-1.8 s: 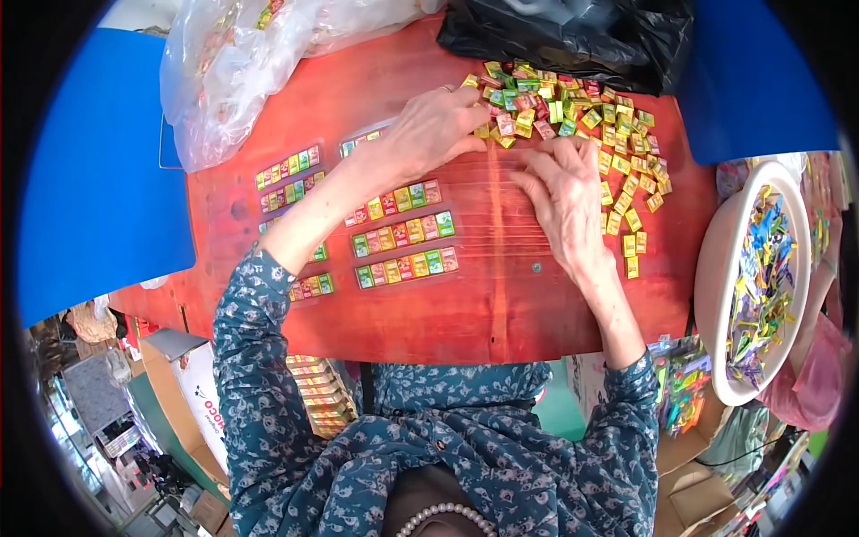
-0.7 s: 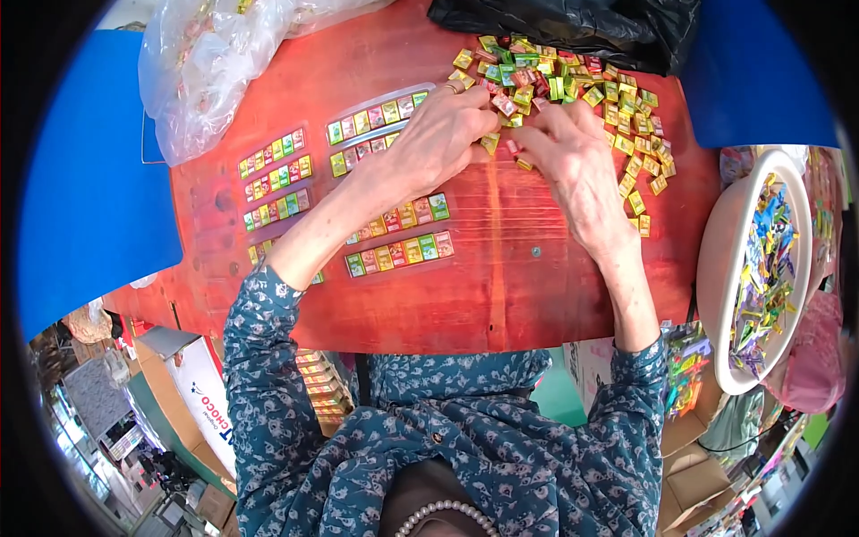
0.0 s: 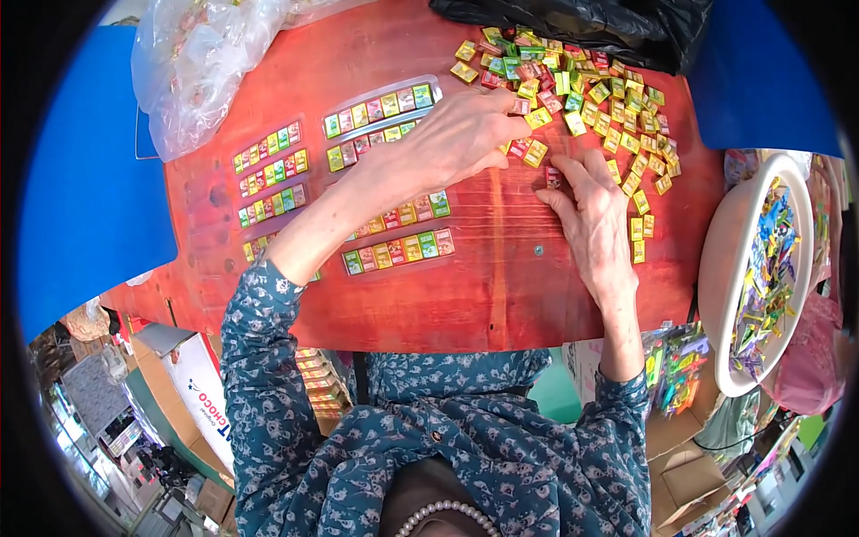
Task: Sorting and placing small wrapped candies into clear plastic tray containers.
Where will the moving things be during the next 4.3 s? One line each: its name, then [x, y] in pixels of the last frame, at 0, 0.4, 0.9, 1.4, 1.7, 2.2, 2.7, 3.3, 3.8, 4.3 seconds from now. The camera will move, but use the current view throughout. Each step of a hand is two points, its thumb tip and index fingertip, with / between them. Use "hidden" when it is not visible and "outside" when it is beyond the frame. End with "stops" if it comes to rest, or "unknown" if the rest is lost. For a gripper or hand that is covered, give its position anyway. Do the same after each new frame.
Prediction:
yellow wrapped candy: [538, 118] [538, 118] [538, 118] [538, 118] [538, 117] [493, 152] stops
pink wrapped candy: hidden hidden hidden hidden hidden hidden [561, 93] [565, 98] [561, 107] [550, 124]
yellow wrapped candy: hidden hidden hidden hidden [462, 72] [458, 138] [473, 125] [490, 111] [471, 67] [456, 2]
left hand: [500, 160]/[520, 128] [515, 172]/[524, 136] [510, 164]/[504, 150] [514, 177]/[519, 150] [514, 175]/[516, 150] [456, 138]/[467, 115] [466, 133]/[471, 120] [484, 116]/[486, 102] [454, 52]/[478, 53] outside
right hand: [549, 190]/[557, 159] [547, 173]/[555, 143] [548, 180]/[554, 149] [542, 180]/[548, 149] [568, 153]/[580, 124] [569, 114]/[560, 102] [573, 104]/[574, 95] [575, 109]/[579, 97] [572, 125]/[573, 116] [561, 140]/[559, 123]

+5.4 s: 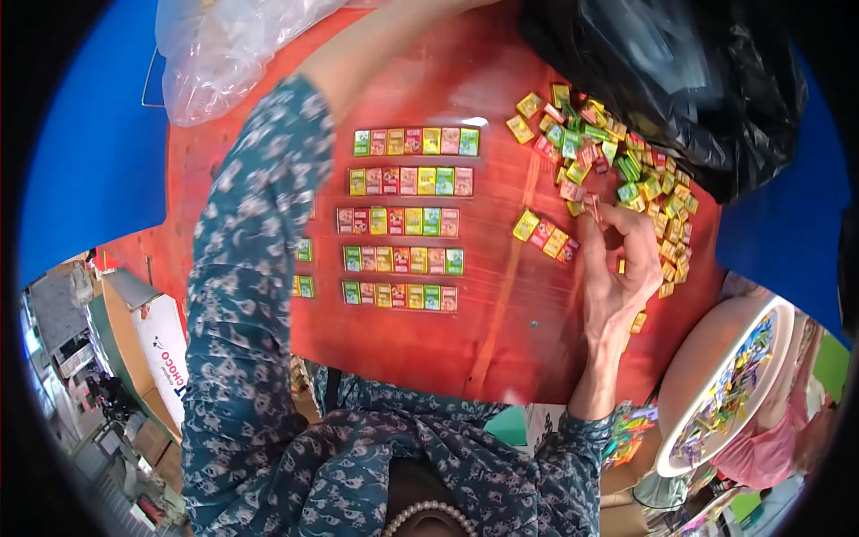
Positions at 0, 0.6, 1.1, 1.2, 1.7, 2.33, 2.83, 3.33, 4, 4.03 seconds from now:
pink wrapped candy: [592, 205] [545, 223] hidden hidden hidden hidden hidden hidden hidden hidden
green wrapped candy: hidden hidden hidden hidden hidden hidden [635, 191] [603, 240] [588, 248] [588, 248]
left hand: outside [514, 241]/[551, 205] [503, 214]/[531, 199] [499, 211]/[528, 198] [505, 217]/[533, 202] [522, 228]/[535, 207] [523, 230]/[538, 202] [518, 224]/[534, 195] [521, 226]/[555, 204] [522, 227]/[557, 204]
right hand: [580, 225]/[586, 210] [543, 240]/[552, 227] [581, 255]/[596, 233] [580, 260]/[595, 235] [556, 251]/[568, 218] [624, 193]/[636, 181] [636, 197]/[642, 197] [600, 250]/[619, 231] [573, 260]/[592, 234] [573, 259]/[592, 234]

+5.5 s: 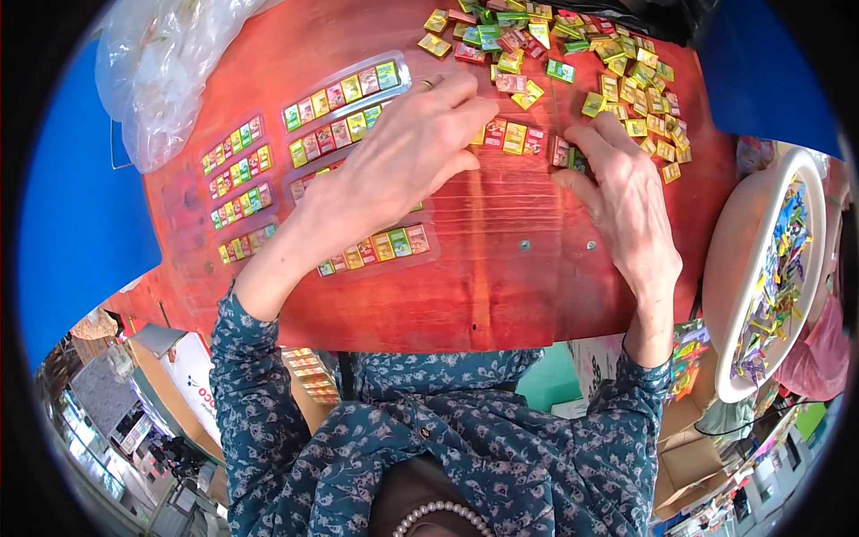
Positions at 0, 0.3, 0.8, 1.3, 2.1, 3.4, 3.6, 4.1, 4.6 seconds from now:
yellow wrapped candy: [478, 134] [465, 133] hidden hidden hidden [459, 132] stops
pink wrapped candy: [560, 152] [538, 151] [539, 151] [538, 149] [546, 149] [542, 146] stops
green wrapped candy: [577, 160] [554, 157] [563, 157] [556, 153] [563, 157] [559, 155] stops
left hand: [473, 159]/[485, 120] [462, 149]/[476, 113] [468, 143]/[478, 107] [465, 139]/[489, 102] [507, 124]/[514, 98] [508, 61]/[512, 42] [549, 66]/[557, 50] [500, 13]/[521, 4] [451, 17]/[461, 7]
right hand: [568, 177]/[580, 152] [548, 167]/[560, 150] [552, 176]/[561, 138] [552, 175]/[550, 130] [549, 170]/[550, 125] [538, 170]/[547, 129] [531, 167]/[543, 127] stops

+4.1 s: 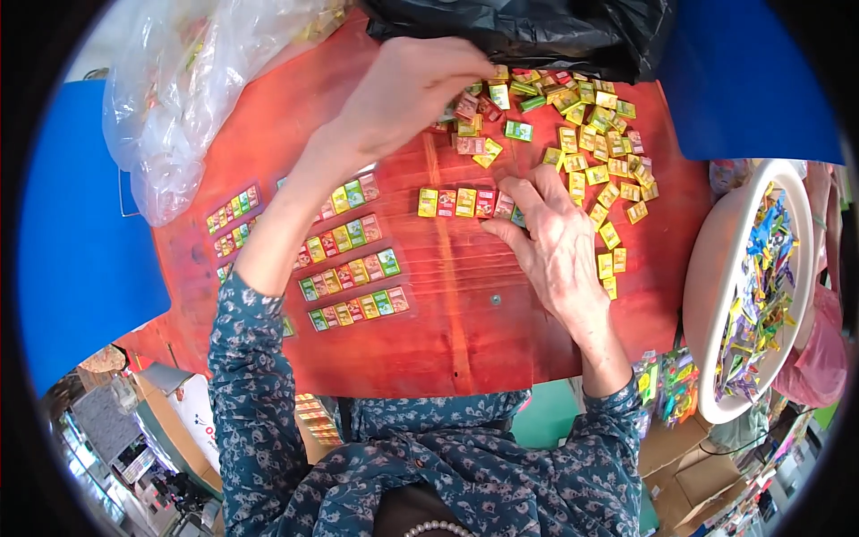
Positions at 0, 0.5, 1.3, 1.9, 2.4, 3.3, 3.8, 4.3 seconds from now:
left hand: [462, 79]/[482, 67] [419, 87]/[428, 76] [414, 152]/[424, 134] [411, 214]/[429, 180] [419, 215]/[437, 178] [437, 204]/[445, 188] [471, 203]/[456, 198] [349, 295]/[331, 278]
right hand: [499, 226]/[507, 183] [500, 225]/[507, 181] [502, 222]/[510, 185] [501, 223]/[510, 184] [500, 222]/[509, 181] [482, 220]/[491, 181] [505, 210]/[510, 175] [394, 272]/[366, 242]

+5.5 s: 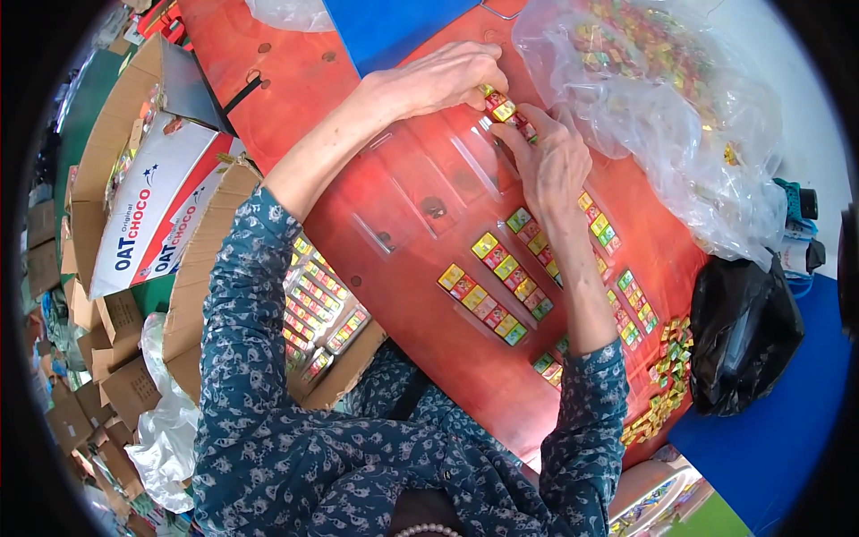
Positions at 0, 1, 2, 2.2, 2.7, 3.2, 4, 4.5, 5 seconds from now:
red wrapped candy: [494, 101] [491, 106] hidden hidden [513, 116] stops
yellow wrapped candy: [503, 111] [500, 118] hidden hidden [518, 124] stops
pink wrapped candy: hidden [476, 87] hidden hidden hidden [499, 97] stops
pink wrapped candy: [639, 360] [639, 360] [639, 360] [639, 360] [639, 360] [639, 360] [625, 378] stops
left hand: [481, 103]/[502, 91] [465, 79]/[477, 77] [479, 164]/[498, 112] [461, 144]/[478, 93] [509, 140]/[520, 90] [625, 360]/[647, 356] [617, 376]/[636, 365] [616, 377]/[635, 361] [615, 376]/[625, 368]
right hand: [500, 128]/[521, 112] [531, 153]/[532, 143] [524, 162]/[523, 156] [508, 154]/[509, 146] [635, 365]/[649, 351] [634, 399]/[656, 389] [612, 395]/[621, 405] [651, 380]/[661, 374] [655, 377]/[659, 379]

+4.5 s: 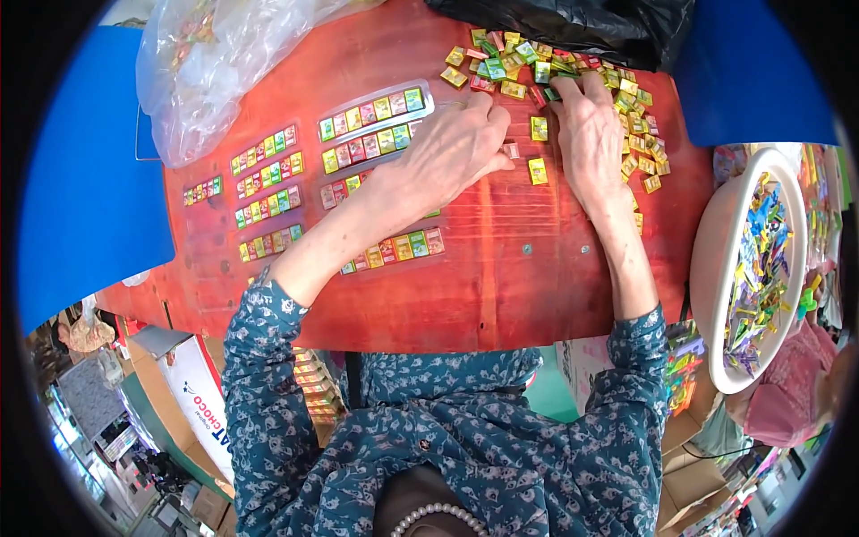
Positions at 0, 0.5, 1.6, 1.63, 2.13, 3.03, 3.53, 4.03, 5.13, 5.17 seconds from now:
red wrapped candy: [537, 97] [537, 97] [509, 141] [508, 141] [511, 144] [509, 154] [511, 145] stops
yellow wrapped candy: [538, 128] [538, 128] [538, 128] [538, 128] [530, 131] [536, 138] [527, 150] [534, 152] stops
yellow wrapped candy: [537, 170] [537, 170] [537, 170] [537, 170] [537, 170] [537, 170] [537, 170] [545, 178] [555, 153] [555, 153]
left hand: [504, 167]/[490, 132] [504, 167]/[497, 149] [496, 149]/[489, 129] [495, 150]/[488, 128] [503, 154]/[497, 136] [498, 167]/[504, 139] [498, 159]/[504, 132] [511, 166]/[523, 129] [486, 154]/[493, 114] [485, 155]/[493, 115]
right hand: [568, 116]/[562, 98] [551, 111]/[564, 105] [520, 139]/[528, 141] [523, 138]/[529, 140] [535, 141]/[538, 125] [546, 141]/[550, 132] [538, 138]/[537, 130] [543, 195]/[556, 171] [556, 170]/[566, 145] [555, 170]/[566, 145]

